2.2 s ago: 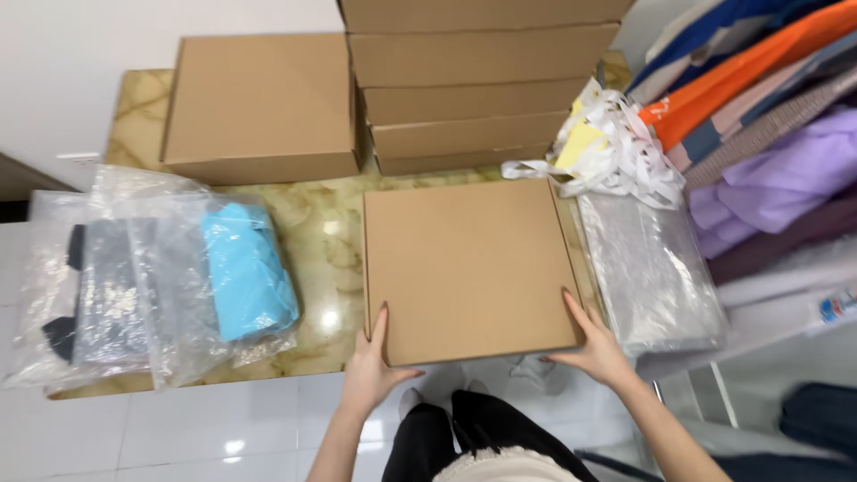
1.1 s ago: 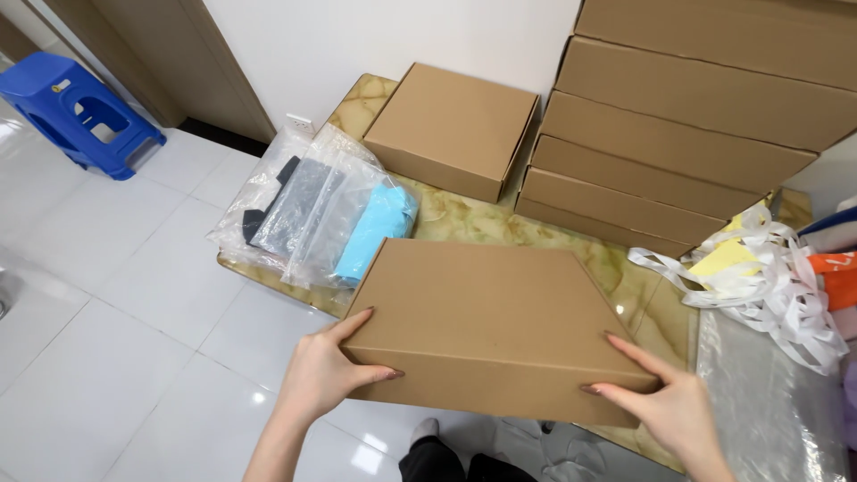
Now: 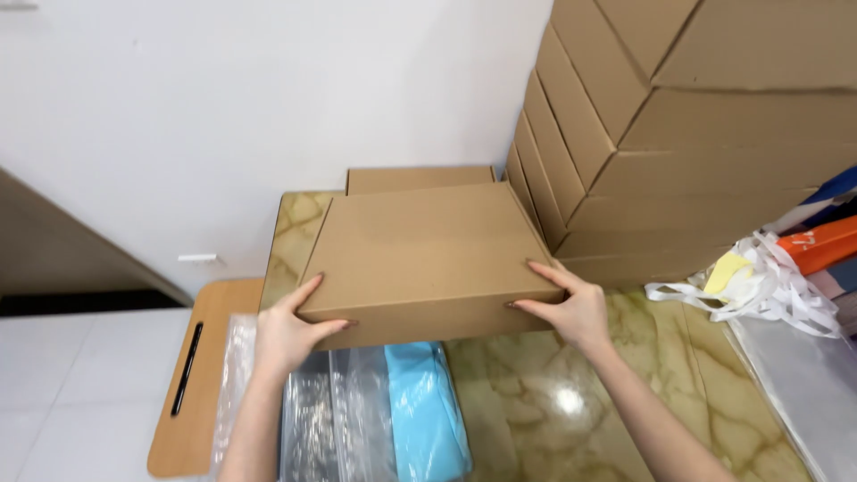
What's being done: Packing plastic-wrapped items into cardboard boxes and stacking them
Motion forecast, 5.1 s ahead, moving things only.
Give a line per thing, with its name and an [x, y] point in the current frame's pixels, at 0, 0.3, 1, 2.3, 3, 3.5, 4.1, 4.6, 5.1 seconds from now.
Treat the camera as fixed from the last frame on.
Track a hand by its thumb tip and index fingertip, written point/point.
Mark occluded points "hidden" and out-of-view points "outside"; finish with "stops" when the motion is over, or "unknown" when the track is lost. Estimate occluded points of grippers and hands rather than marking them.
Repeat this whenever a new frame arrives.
brown cardboard mailer box: [426, 257] [429, 227] [425, 196] [446, 224] stops
left hand: [346, 329]/[321, 276] [361, 290]/[338, 241] [390, 269]/[377, 216] [446, 316]/[427, 269] outside/[540, 439] outside/[691, 440] outside outside outside
right hand: [515, 305]/[531, 260] [504, 283]/[518, 246] [458, 272]/[468, 233] [495, 324]/[499, 283] outside/[611, 459] [773, 465]/[771, 410] outside outside outside

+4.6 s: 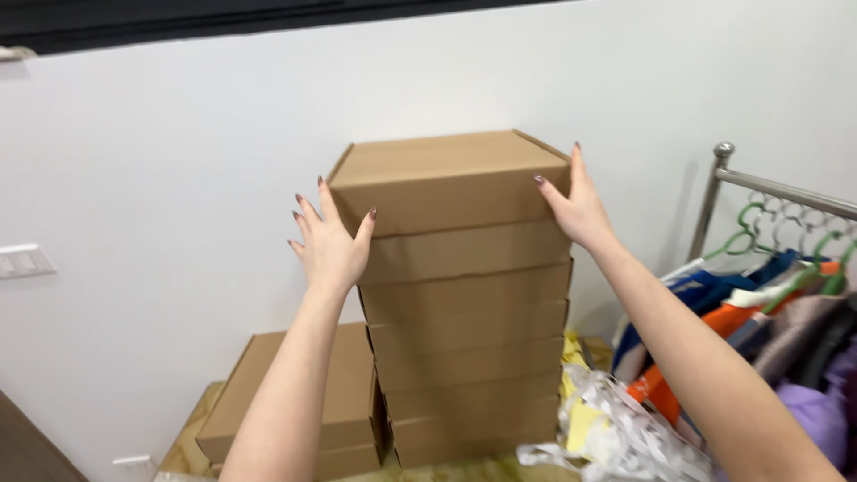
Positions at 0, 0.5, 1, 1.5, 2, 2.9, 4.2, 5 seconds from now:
brown cardboard mailer box: [449, 178] [441, 184] [448, 191] [476, 229] [530, 368] outside outside outside
left hand: [372, 214]/[319, 183] [329, 199]/[304, 189] [321, 184]/[308, 176] [378, 326]/[333, 254] outside/[354, 479] outside outside outside
right hand: [537, 175]/[574, 145] [554, 171]/[576, 150] [558, 154]/[561, 145] [619, 276]/[611, 207] outside/[720, 401] outside outside outside

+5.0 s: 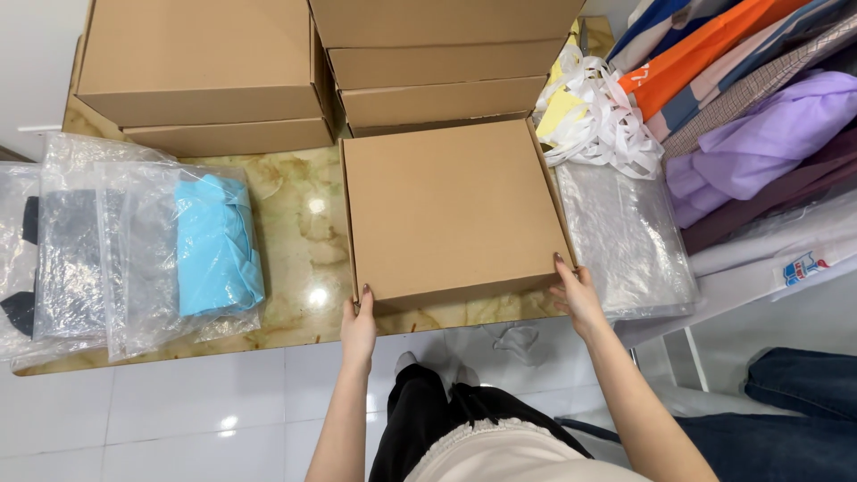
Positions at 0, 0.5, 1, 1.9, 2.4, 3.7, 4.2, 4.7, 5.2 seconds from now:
brown cardboard mailer box: [455, 214] [452, 223] [456, 211] [452, 186] [445, 183] [449, 173] stops
left hand: [369, 280]/[354, 296] [370, 302]/[356, 337] [336, 212]/[312, 250] [303, 98]/[303, 106] [325, 91]/[310, 93] [105, 340]/[83, 366] [130, 325]/[123, 348] [140, 334]/[151, 333] [131, 330]/[145, 341]
right hand: [557, 253]/[566, 268] [554, 278]/[564, 304] [624, 188]/[614, 224] [628, 63]/[639, 41] [595, 69]/[618, 39] [215, 250]/[253, 232] [138, 189]/[170, 160] [144, 184]/[165, 161] [161, 183]/[193, 183]

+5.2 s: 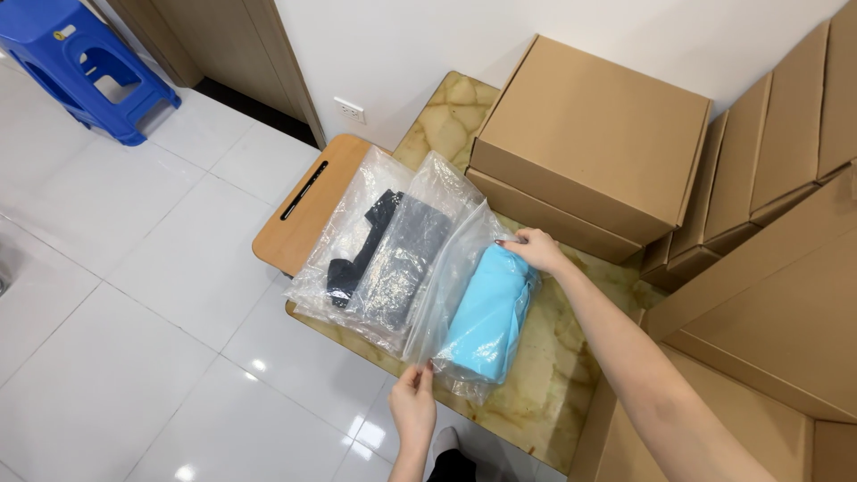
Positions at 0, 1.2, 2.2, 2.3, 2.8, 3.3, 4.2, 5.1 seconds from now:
brown cardboard mailer box: [750, 375] [750, 375] [750, 375] [750, 375] [750, 375] [756, 380] [759, 383] [762, 450]
light blue garment in clear plastic bag: [479, 308] [644, 426] [769, 472] [768, 471] [801, 481] outside outside hidden
left hand: [428, 364]/[434, 383] [541, 372]/[534, 408] [762, 433]/[742, 384] [780, 466]/[758, 417] [804, 456]/[807, 411] [745, 304]/[714, 294] [673, 331]/[675, 319] outside
right hand: [499, 241]/[515, 250] [776, 417]/[812, 446] outside [825, 481]/outside outside outside outside outside

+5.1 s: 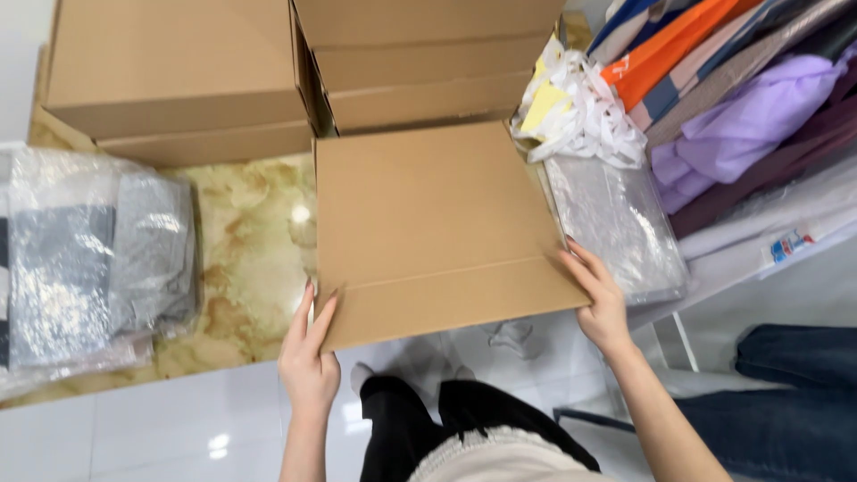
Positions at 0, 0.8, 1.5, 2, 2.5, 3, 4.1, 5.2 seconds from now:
brown cardboard mailer box: [435, 228] [434, 225] [446, 185] [446, 150] [439, 148] [429, 146] [431, 138] [443, 161]
left hand: [313, 350]/[333, 300] [345, 336]/[353, 305] [253, 184]/[265, 146] [248, 144]/[255, 106] [255, 120]/[255, 109] [254, 108]/[259, 114] [254, 94]/[256, 96] [305, 178]/[249, 123]
right hand: [587, 294]/[562, 256] [562, 295]/[534, 267] [641, 134]/[595, 117] [624, 101]/[590, 87] [615, 91]/[587, 72] [610, 85]/[583, 71] [602, 84]/[579, 65] [573, 158]/[621, 85]

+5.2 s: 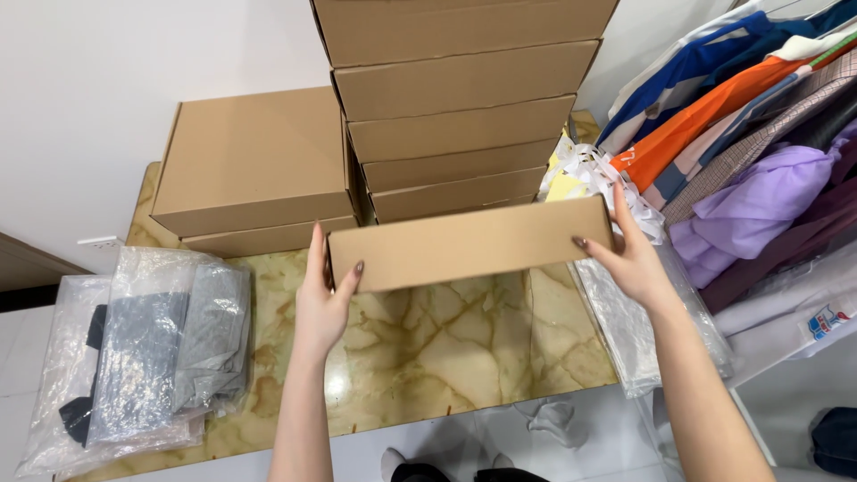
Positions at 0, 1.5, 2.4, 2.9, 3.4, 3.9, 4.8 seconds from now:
brown cardboard mailer box: [469, 246] [461, 310] [463, 320] [475, 354] [435, 418] [135, 386] [183, 150]
left hand: [356, 266]/[315, 224] [431, 310]/[409, 284] [395, 382]/[351, 360] [422, 451]/[383, 390] outside outside [118, 227]/[85, 177]
right hand: [582, 242]/[617, 182] [471, 304]/[481, 273] [542, 360]/[575, 318] [574, 413]/[568, 346] [555, 449]/[544, 382] [317, 437]/[321, 358] [273, 206]/[284, 159]

